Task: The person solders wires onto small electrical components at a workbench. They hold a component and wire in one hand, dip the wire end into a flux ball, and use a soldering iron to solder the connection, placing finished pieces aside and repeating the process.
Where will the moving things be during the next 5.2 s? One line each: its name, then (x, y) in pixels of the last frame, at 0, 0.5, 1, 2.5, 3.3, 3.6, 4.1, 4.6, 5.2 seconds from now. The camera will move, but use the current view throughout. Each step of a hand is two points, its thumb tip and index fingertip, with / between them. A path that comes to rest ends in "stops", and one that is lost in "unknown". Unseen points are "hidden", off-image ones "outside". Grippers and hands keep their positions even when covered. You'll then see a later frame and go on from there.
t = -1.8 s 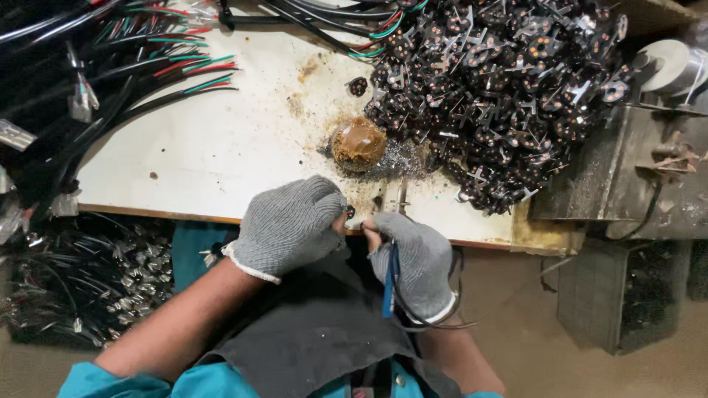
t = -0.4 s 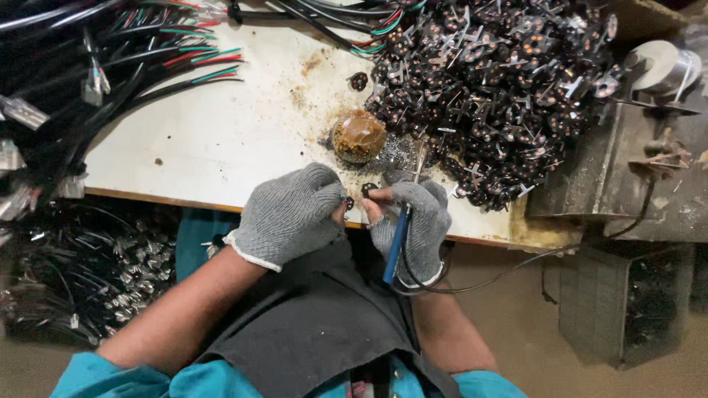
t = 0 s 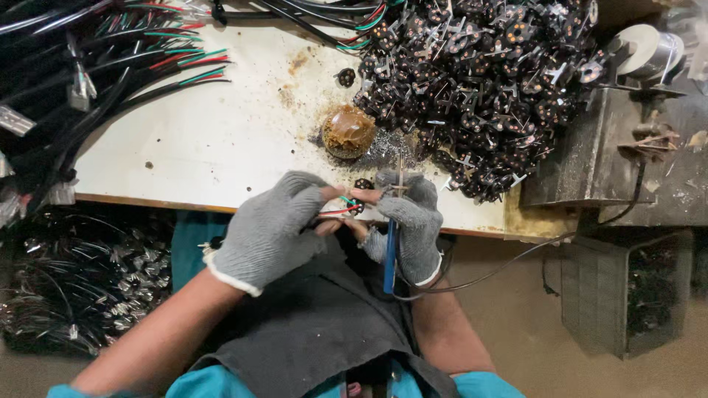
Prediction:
blue-handled soldering iron: (394, 232) (386, 220) (387, 218) (426, 257) (415, 252) (414, 257) (412, 249) (400, 215) (383, 219)
black cable with red and green wires: hidden hidden hidden (320, 249) (321, 235) (321, 239) (325, 234) (284, 139) (297, 132)
left hand: (326, 228)/(326, 190) (361, 101)/(380, 35) (47, 93)/(34, 70) (309, 275)/(309, 252) (345, 247)/(336, 236) (342, 252)/(332, 240) (344, 251)/(336, 237) (313, 147)/(300, 146) (320, 140)/(306, 133)
right hand: (342, 218)/(357, 193) (368, 190)/(374, 179) (352, 197)/(365, 186) (371, 241)/(411, 227) (359, 239)/(366, 233) (362, 240)/(378, 231) (359, 238)/(373, 229) (365, 190)/(383, 185) (353, 198)/(368, 186)

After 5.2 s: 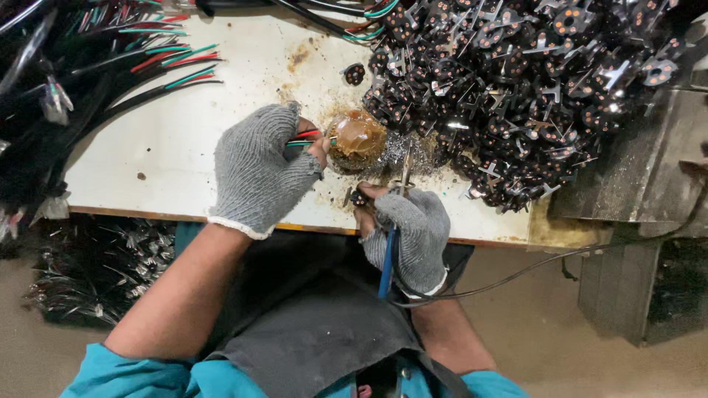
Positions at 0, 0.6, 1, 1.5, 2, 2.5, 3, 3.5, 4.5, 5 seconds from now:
blue-handled soldering iron: (393, 234) (423, 264) (405, 278) (396, 277) (389, 278) (398, 279) (394, 279) (402, 278) (402, 243) (400, 238)
black cable with red and green wires: (299, 138) (330, 216) (333, 216) stops
left hand: (324, 146)/(308, 139) (331, 222)/(332, 216) (336, 225)/(328, 214) (333, 226)/(327, 212) (335, 229)/(328, 213) (339, 223)/(327, 211) stops
right hand: (360, 208)/(377, 200) (397, 276)/(396, 230) (379, 256)/(381, 244) (375, 260)/(374, 246) (372, 262)/(368, 250) (382, 266)/(378, 246) (371, 259)/(373, 262) (381, 255)/(385, 242) (366, 220)/(373, 211) (341, 221)/(378, 209)

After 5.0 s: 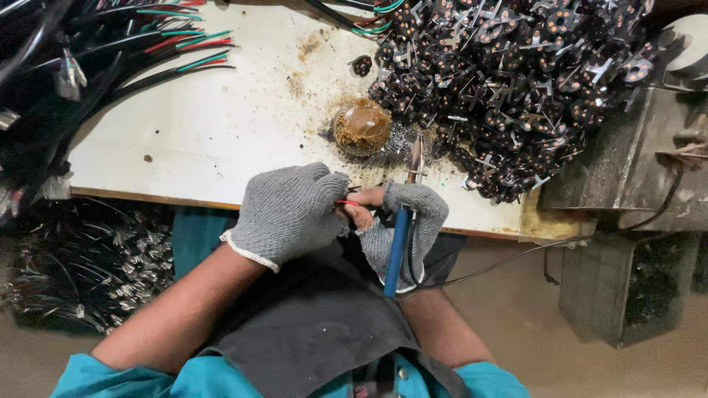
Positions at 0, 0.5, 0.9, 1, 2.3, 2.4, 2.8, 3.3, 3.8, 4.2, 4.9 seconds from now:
blue-handled soldering iron: (403, 223) (411, 229) (418, 232) (417, 236) (419, 214) (419, 213) (419, 214) (426, 217) (428, 240) (390, 233) (392, 225)
black cable with red and green wires: (340, 202) (332, 215) (334, 218) (327, 221) (298, 113) (297, 111) (302, 112) (296, 167) (335, 235) (332, 220) (341, 192)
small round black component: (351, 191) (356, 203) (355, 185) (343, 181) (313, 74) (314, 72) (314, 70) (325, 126) (372, 211) (358, 214) (353, 194)
left hand: (344, 212)/(333, 197) (340, 222)/(340, 208) (346, 227)/(350, 215) (348, 232)/(343, 222) (327, 124)/(313, 119) (326, 124)/(314, 117) (331, 120)/(315, 117) (319, 176)/(305, 171) (357, 252)/(346, 251) (334, 237)/(327, 226) (344, 204)/(337, 192)
right hand: (345, 208)/(381, 196) (354, 216)/(378, 210) (364, 222)/(398, 207) (365, 224)/(394, 211) (377, 189)/(416, 184) (377, 188)/(415, 183) (378, 189)/(413, 184) (375, 194)/(413, 189) (362, 222)/(383, 199) (360, 216)/(362, 206) (352, 213)/(363, 189)

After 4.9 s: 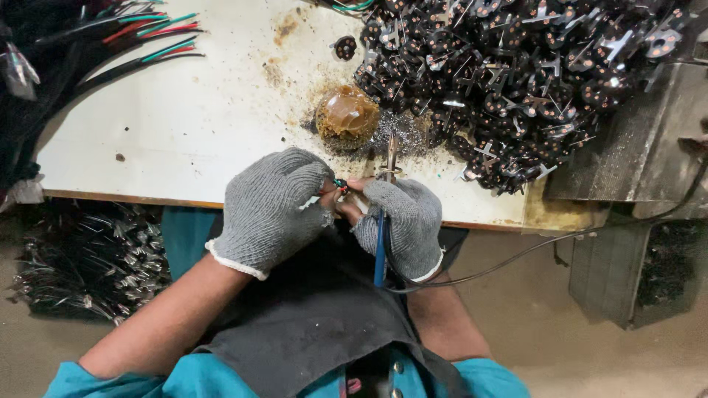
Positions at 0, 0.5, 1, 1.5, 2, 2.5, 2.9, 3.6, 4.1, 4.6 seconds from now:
blue-handled soldering iron: (384, 219) (392, 234) (393, 257) (384, 259) (395, 254) (384, 261) (393, 258) (415, 217) (411, 212) (453, 137)
right hand: (342, 206)/(352, 182) (351, 230)/(364, 194) (369, 238)/(369, 222) (363, 247)/(361, 228) (375, 242)/(375, 219) (367, 250)/(364, 233) (371, 242)/(372, 223) (386, 199)/(400, 184) (368, 185)/(397, 175) (418, 111)/(465, 87)

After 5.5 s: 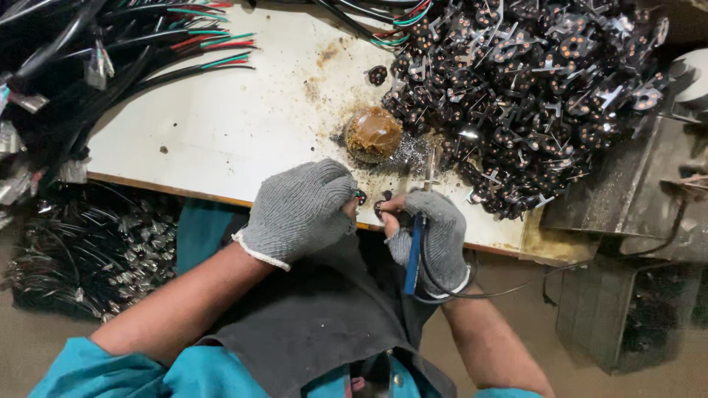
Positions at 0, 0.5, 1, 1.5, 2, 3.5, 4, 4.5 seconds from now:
blue-handled soldering iron: (419, 227) (410, 213) (389, 229) (420, 226) (437, 226) (435, 236) (416, 260) (430, 262)
black cable with red and green wires: (354, 196) (354, 194) (354, 196) (351, 189) (322, 208) hidden hidden hidden
black cable with red and green wires: hidden hidden hidden hidden hidden (278, 147) (330, 246) (337, 242)
small round black component: (361, 198) (360, 197) (361, 197) (364, 194) (387, 199) hidden hidden hidden
small round black component: (381, 208) (388, 186) (384, 185) (381, 192) stops
left hand: (353, 203)/(342, 198) (352, 203)/(343, 196) (352, 205)/(343, 198) (353, 204)/(343, 193) (308, 229)/(308, 202) (203, 180)/(213, 185) (334, 266)/(335, 232) (360, 261)/(359, 234)
right hand: (387, 214)/(388, 204) (379, 197)/(395, 180) (375, 215)/(369, 210) (368, 210)/(404, 193) (376, 215)/(424, 197) (385, 225)/(424, 203) (362, 243)/(377, 235) (369, 244)/(373, 238)

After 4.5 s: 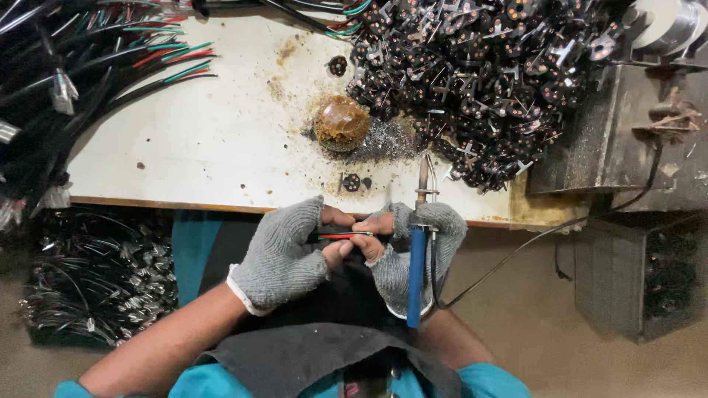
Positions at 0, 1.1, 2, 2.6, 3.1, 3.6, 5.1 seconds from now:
blue-handled soldering iron: (418, 243) (414, 228) (398, 202) (382, 210) (398, 226) (392, 243) (395, 247)
black cable with red and green wires: (323, 235) (317, 221) (272, 117) (271, 143) (323, 200) (326, 200) (329, 198)
left hand: (347, 250)/(343, 224) (332, 235)/(333, 221) (308, 127)/(295, 128) (305, 150)/(291, 150) (332, 205)/(326, 196) stops
right hand: (356, 234)/(360, 227) (352, 220)/(363, 213) (363, 182)/(377, 171) (347, 197)/(352, 178) (374, 232)/(386, 197) (364, 232)/(371, 218) (374, 233)/(376, 218)

